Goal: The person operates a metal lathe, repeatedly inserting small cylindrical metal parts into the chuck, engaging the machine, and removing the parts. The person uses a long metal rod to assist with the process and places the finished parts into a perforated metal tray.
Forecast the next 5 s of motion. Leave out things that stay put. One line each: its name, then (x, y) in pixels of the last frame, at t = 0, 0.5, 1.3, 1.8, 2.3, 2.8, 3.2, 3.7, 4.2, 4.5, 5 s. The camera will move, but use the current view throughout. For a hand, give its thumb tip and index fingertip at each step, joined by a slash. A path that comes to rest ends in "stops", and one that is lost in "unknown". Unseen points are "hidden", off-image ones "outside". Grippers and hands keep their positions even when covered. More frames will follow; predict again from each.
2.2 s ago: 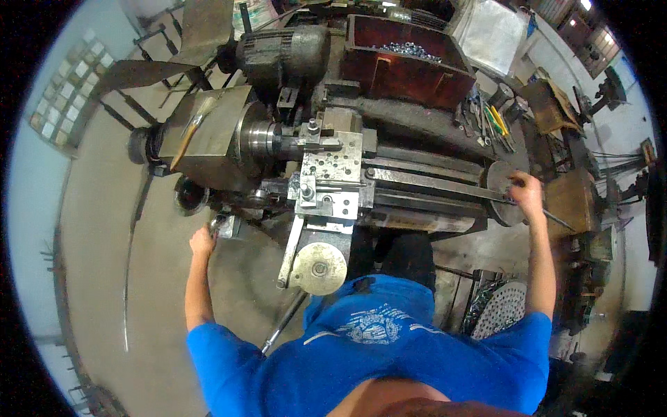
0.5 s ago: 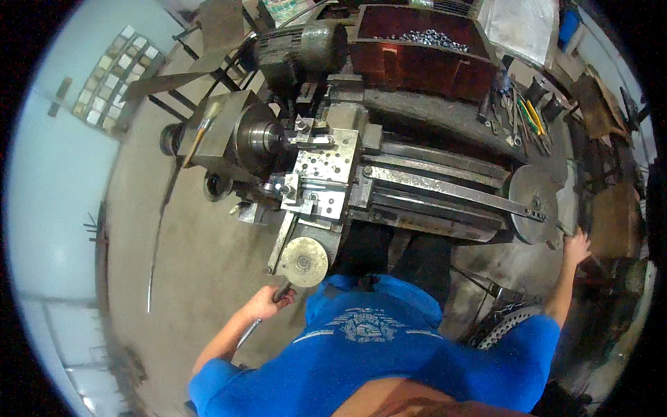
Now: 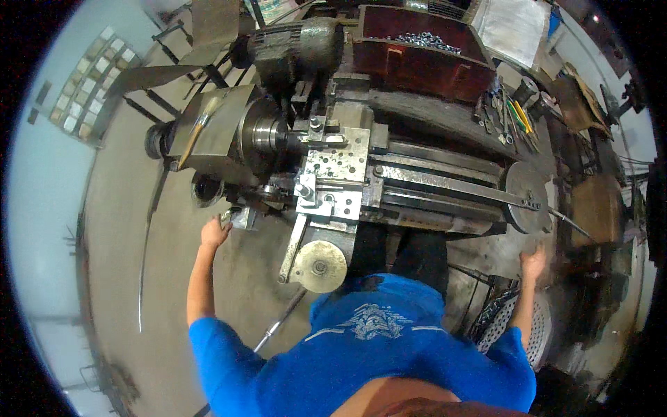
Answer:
long metal rod lever: (148, 224) (148, 224) (165, 233) (171, 225) hidden hidden hidden (167, 222) (170, 251) (169, 254) (144, 241)
small cylindrical metal part: (287, 136) (287, 136) (282, 133) (420, 17) hidden hidden hidden hidden hidden hidden hidden
small cylindrical metal part: hidden hidden hidden hidden hidden (510, 331) (524, 311) (379, 147) (297, 132) (292, 130) (296, 121)
left hand: (232, 226)/(221, 220) (242, 213)/(233, 214) (175, 254)/(165, 261) (192, 250)/(179, 239) (235, 215)/(232, 195) (279, 201)/(285, 177) (251, 211)/(254, 190) (199, 238)/(194, 219) (178, 275)/(172, 269) (183, 272)/(175, 271) (142, 257)/(140, 255)
right hand: (527, 254)/(540, 239) (526, 256)/(531, 246) (294, 147)/(293, 137) (425, 67)/(416, 37) (551, 285)/(557, 271) (504, 341)/(509, 337) (520, 315)/(522, 313) (397, 181)/(382, 161) (296, 147)/(300, 137) (287, 139)/(296, 133) (290, 138)/(295, 125)

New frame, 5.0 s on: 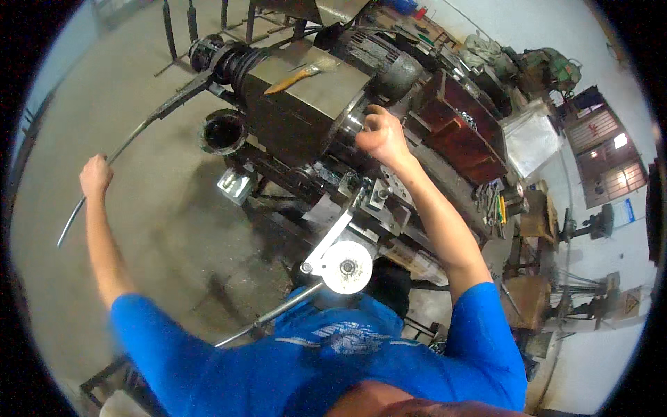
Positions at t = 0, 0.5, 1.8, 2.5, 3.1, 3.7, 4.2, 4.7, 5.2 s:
long metal rod lever: (120, 151) (140, 141) (140, 141) (140, 141) (140, 141) (140, 141) (131, 167) (170, 167) (171, 134)
steel lever with brass disc: (273, 314) (273, 314) (262, 309) (253, 315) (275, 308) stops
steel lever with grey disc: (511, 299) (511, 299) (481, 324) (505, 293) (513, 297) stops
lathe carriage with tool holders: (392, 188) (392, 188) (407, 185) (413, 186) (393, 182) stops
small switch handle: (226, 180) (223, 179) (244, 179) (244, 179) (223, 177) stops
small cylindrical metal part: (366, 126) (349, 134) (349, 134) (349, 134) (349, 134) (349, 134) (348, 130) (443, 131) hidden
left hand: (104, 170)/(102, 166) (220, 178)/(209, 172) (276, 303)/(271, 299) (267, 305)/(266, 301) (224, 181)/(213, 177) (222, 180)/(217, 173) (129, 182)/(115, 182) (161, 211)/(146, 210) (165, 161)/(160, 159)
right hand: (361, 137)/(368, 130) (464, 215)/(466, 202) (474, 323)/(479, 323) (497, 295)/(509, 288) (463, 310)/(472, 302) (495, 258)/(500, 246) (358, 154)/(359, 144) (445, 141)/(447, 132) (508, 254)/(515, 241)

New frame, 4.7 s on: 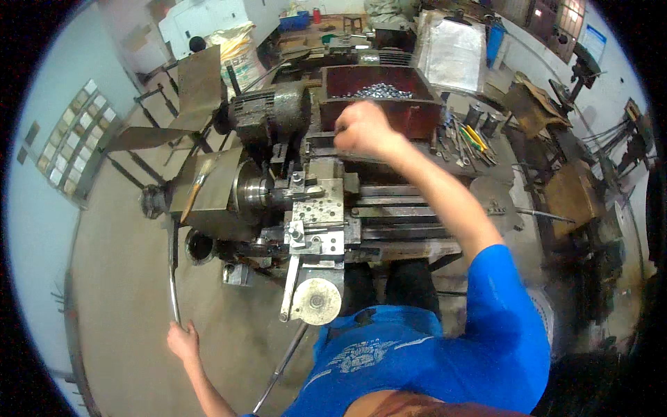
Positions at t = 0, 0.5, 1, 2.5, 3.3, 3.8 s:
long metal rod lever: (174, 292) (166, 268) hidden (171, 290) (171, 290) (174, 300)
small cylindrical metal part: hidden hidden (531, 328) (332, 228) (287, 184) (285, 181)
left hand: (187, 322)/(177, 326) (174, 287)/(171, 287) (196, 274)/(191, 270) (328, 228)/(330, 208) (163, 278)/(160, 267) (183, 319)/(174, 319)
right hand: (340, 142)/(340, 131) (499, 185)/(498, 166) (530, 328)/(532, 328) (357, 265)/(336, 241) (293, 201)/(284, 194) (291, 199)/(282, 194)

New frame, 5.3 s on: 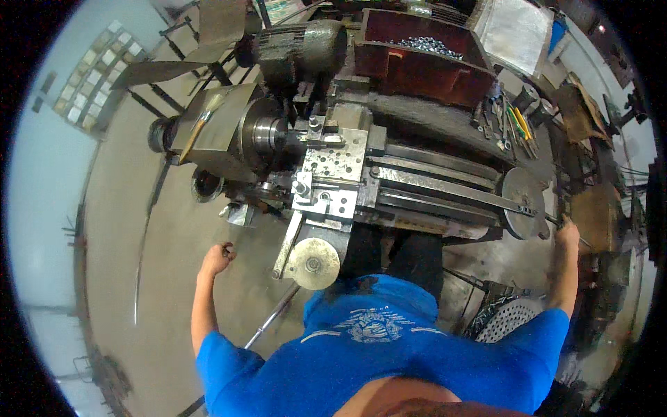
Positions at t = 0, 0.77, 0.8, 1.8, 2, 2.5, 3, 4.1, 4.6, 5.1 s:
long metal rod lever: (148, 219) (148, 219) (148, 219) (148, 219) (148, 219) (148, 219) (146, 224) (173, 177) (174, 180) (170, 202)
steel lever with grey disc: (567, 229) (539, 276) (539, 277) (569, 232) stops
left hand: (234, 251)/(230, 241) (292, 300)/(291, 297) (292, 300)/(292, 297) (242, 240)/(234, 235) (234, 212)/(224, 211) (240, 211)/(232, 209) (145, 225)/(138, 222) (181, 208)/(180, 211) (185, 211)/(183, 214) (173, 221)/(172, 223)
right hand: (563, 232)/(566, 217) (529, 280)/(542, 273) (528, 281)/(542, 273) (539, 249)/(553, 233) (523, 264)/(532, 251) (532, 237)/(536, 223) (298, 149)/(294, 141) (546, 299)/(553, 290) (484, 353)/(491, 351) (488, 347)/(493, 344)

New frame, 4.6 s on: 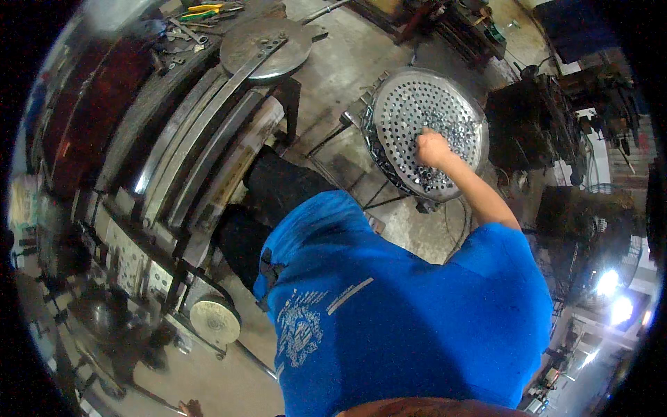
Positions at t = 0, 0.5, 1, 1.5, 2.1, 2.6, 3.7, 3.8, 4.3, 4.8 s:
long metal rod lever: (146, 394) (164, 403) (174, 407) (196, 416) outside outside outside stops
steel lever with grey disc: (331, 7) (331, 7) (331, 7) (331, 7) (331, 7) (331, 7) (331, 3) outside (354, 19) (359, 60)
small cylindrical metal part: (422, 141) (411, 133) (328, 99) (107, 277) (105, 274) (101, 272) (110, 284) stops
left hand: (174, 390)/(178, 392) (182, 403)/(185, 404) (181, 399)/(183, 397) (215, 408)/(216, 413) (216, 409)/(220, 415) outside (191, 347)/(185, 348) (202, 351)/(196, 352) (264, 353)/(254, 344) (264, 340)/(262, 333)
right hand: (420, 155)/(423, 146) (416, 147)/(417, 140) (330, 105)/(328, 105) (116, 291)/(109, 286) (115, 296)/(108, 285) (109, 297)/(101, 286) (292, 31)/(285, 21) (321, 19)/(312, 5) (348, 25)/(347, 16) (360, 69)/(363, 56)

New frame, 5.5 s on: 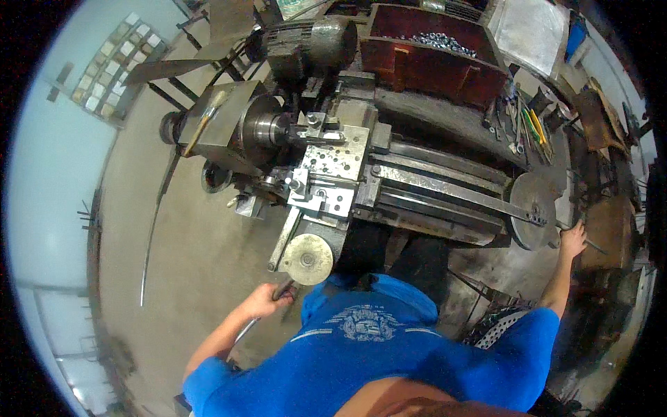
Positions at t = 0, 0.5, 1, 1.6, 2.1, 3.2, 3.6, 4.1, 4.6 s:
long metal rod lever: (156, 211) (156, 211) (156, 211) (162, 215) (178, 215) (171, 197) (177, 213) stops
small cylindrical metal part: (289, 130) (289, 130) (289, 130) (282, 129) (396, 49) hidden hidden hidden hidden
small cylindrical metal part: hidden hidden hidden hidden hidden (496, 341) (525, 292) (288, 128) (289, 126)
left hand: (287, 302)/(291, 296) (238, 206)/(229, 203) (244, 209)/(237, 205) (160, 237)/(154, 241) (187, 244)/(176, 247) (175, 210)/(178, 209) (184, 217)/(187, 218) stops
right hand: (565, 232)/(581, 220) (521, 275)/(532, 262) (541, 242)/(546, 229) (291, 145)/(292, 137) (394, 73)/(388, 57) (487, 353)/(494, 351) (521, 297)/(525, 290) (295, 146)/(298, 131) (289, 143)/(296, 128)

